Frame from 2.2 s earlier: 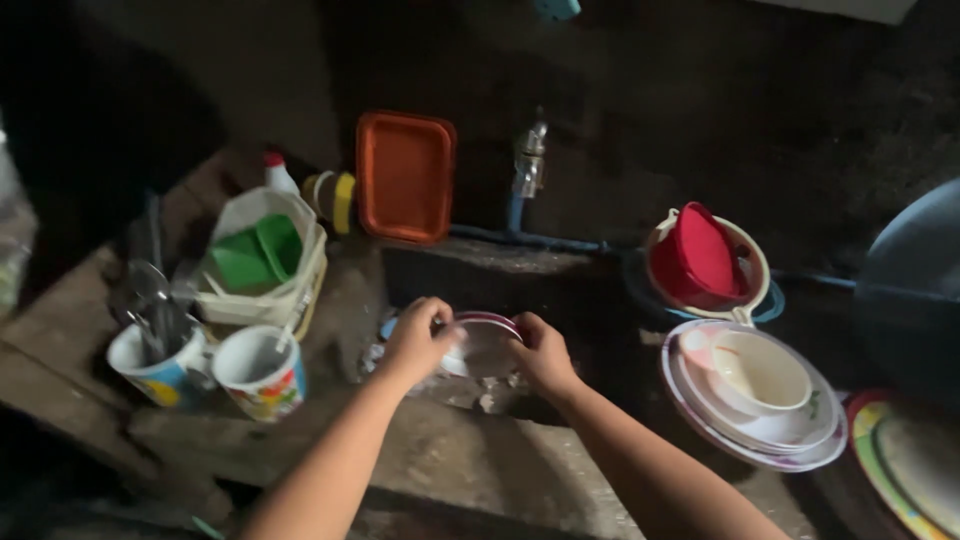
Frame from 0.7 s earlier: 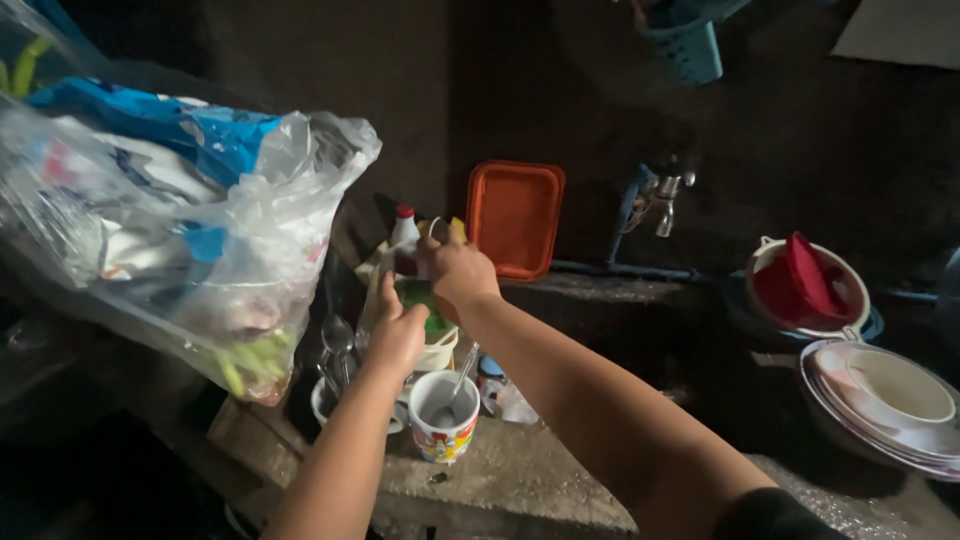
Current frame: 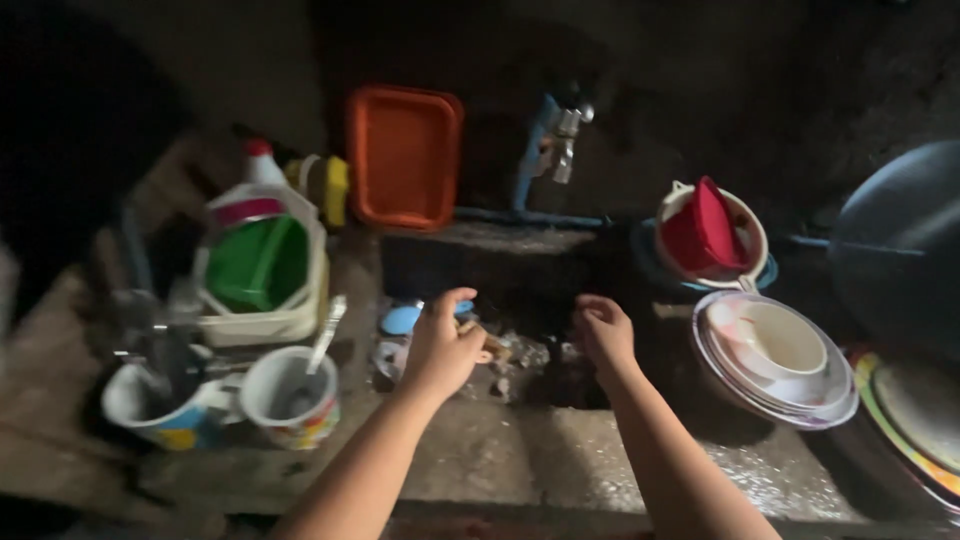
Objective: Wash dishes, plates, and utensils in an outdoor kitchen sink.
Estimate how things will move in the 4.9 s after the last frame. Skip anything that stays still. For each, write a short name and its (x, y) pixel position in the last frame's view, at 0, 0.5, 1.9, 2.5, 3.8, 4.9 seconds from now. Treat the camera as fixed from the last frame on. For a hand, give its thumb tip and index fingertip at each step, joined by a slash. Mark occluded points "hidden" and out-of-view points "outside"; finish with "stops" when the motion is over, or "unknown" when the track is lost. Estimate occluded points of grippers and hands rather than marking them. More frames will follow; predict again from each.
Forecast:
black and white scissors: hidden hidden (538, 277) (464, 267) (203, 306) (203, 306)
left hand: (478, 322)/(470, 286) (518, 326)/(508, 306) (535, 275)/(515, 253) (454, 255)/(433, 218) (365, 315)/(368, 289) (502, 343)/(501, 332)
right hand: (580, 307)/(577, 297) (599, 357)/(598, 347) (543, 310)/(537, 320) (463, 295)/(457, 276) (459, 263)/(456, 249) (573, 358)/(586, 339)

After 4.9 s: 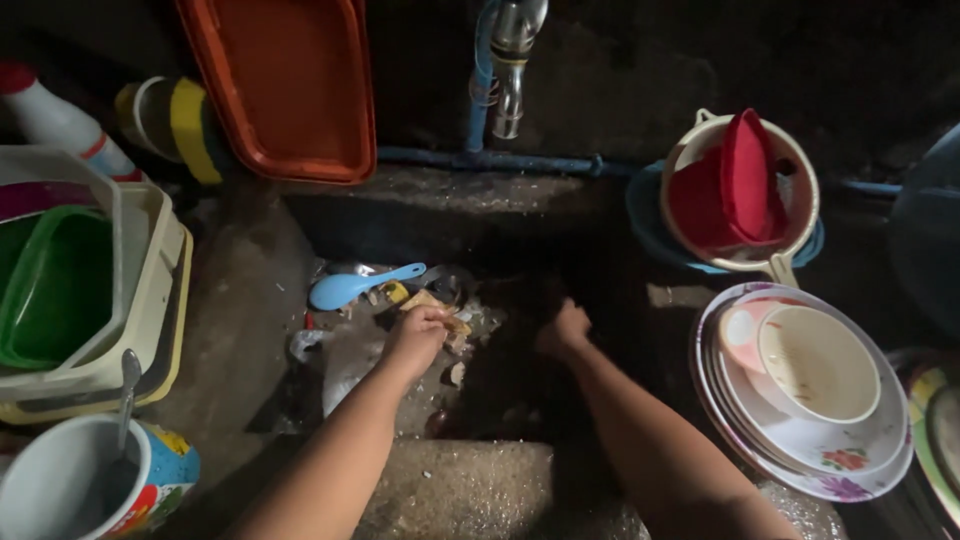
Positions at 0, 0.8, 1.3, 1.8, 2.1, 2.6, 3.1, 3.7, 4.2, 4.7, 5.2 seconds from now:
purple-handled utensil: hidden (500, 266) (459, 287) (490, 274) (447, 251) outside outside outside stops
left hand: (442, 329)/(444, 313) (466, 337)/(465, 325) (442, 320)/(442, 297) (463, 343)/(459, 292) (407, 300)/(403, 285) outside outside (419, 364)/(413, 305) (465, 327)/(466, 313) (452, 328)/(454, 321) (460, 316)/(440, 303)
right hand: (537, 337)/(555, 314) (491, 319)/(478, 307) (529, 310)/(548, 292) (488, 308)/(477, 314) (420, 310)/(411, 309) (89, 403)/(74, 374) (103, 416)/(91, 394) (510, 332)/(509, 315) (545, 319)/(543, 323) (553, 301)/(550, 308) (532, 324)/(526, 290)

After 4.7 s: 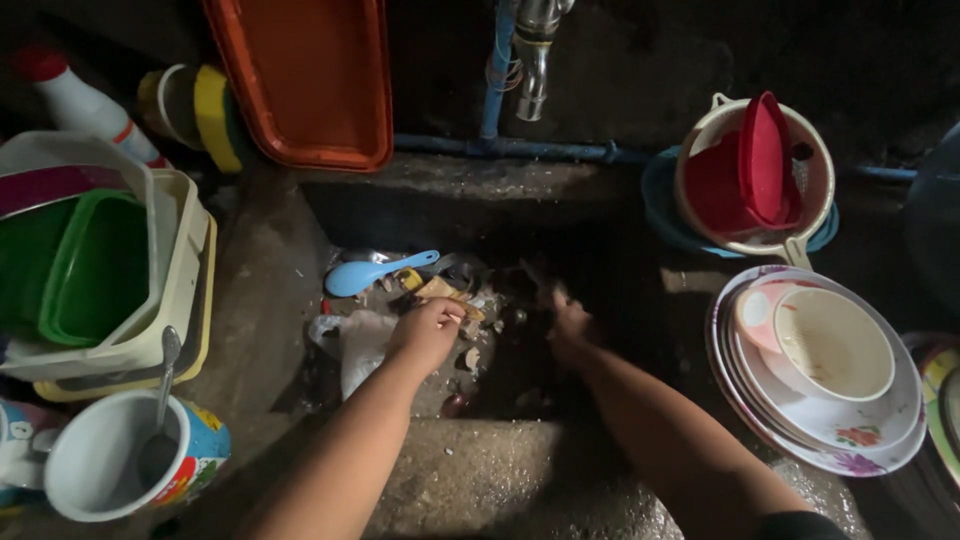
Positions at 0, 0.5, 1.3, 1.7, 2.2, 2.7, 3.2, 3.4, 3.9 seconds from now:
small green plastic container: hidden (497, 295) (489, 312) (483, 361) (489, 367) (469, 343) (156, 232) (92, 266) (59, 300)
left hand: (456, 319)/(458, 312) (463, 308)/(443, 295) (422, 316)/(430, 300) (395, 317)/(395, 298) (404, 323)/(408, 305) (402, 322)/(398, 288) (29, 262)/outside outside (141, 328)/(63, 261)
right hand: (555, 292)/(552, 299) (535, 314)/(528, 281) (493, 322)/(492, 326) (474, 328)/(509, 301) (470, 337)/(490, 309) (473, 298)/(476, 286) (268, 232)/(246, 215) (203, 250)/(169, 231) (228, 258)/(250, 245)

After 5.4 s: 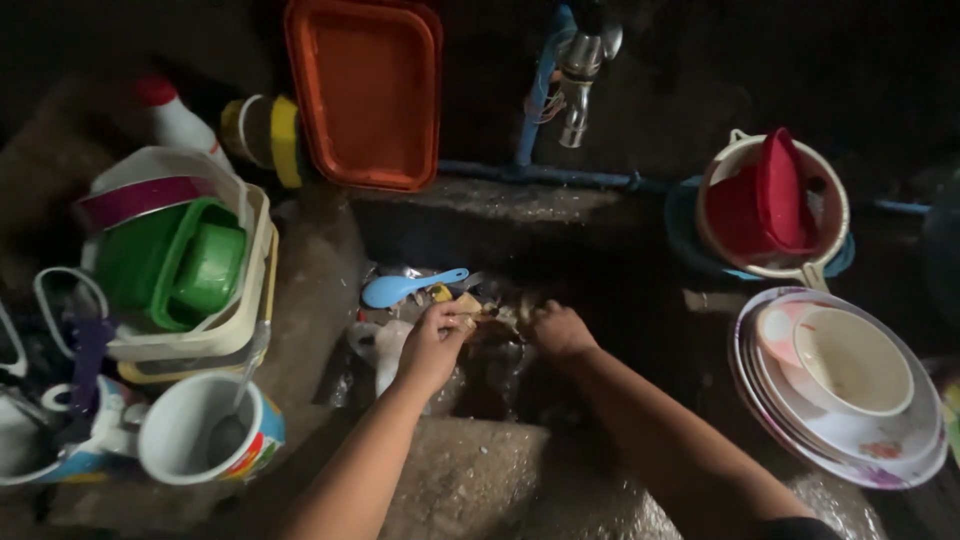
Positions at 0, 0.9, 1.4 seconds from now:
thin metal utensil: (498, 316) (93, 322) (79, 316)
left hand: (461, 328)/(455, 308) outside/(37, 364) (86, 333)/(81, 300)
right hand: (539, 337)/(536, 331) (228, 346)/(217, 312) (271, 393)/(261, 367)

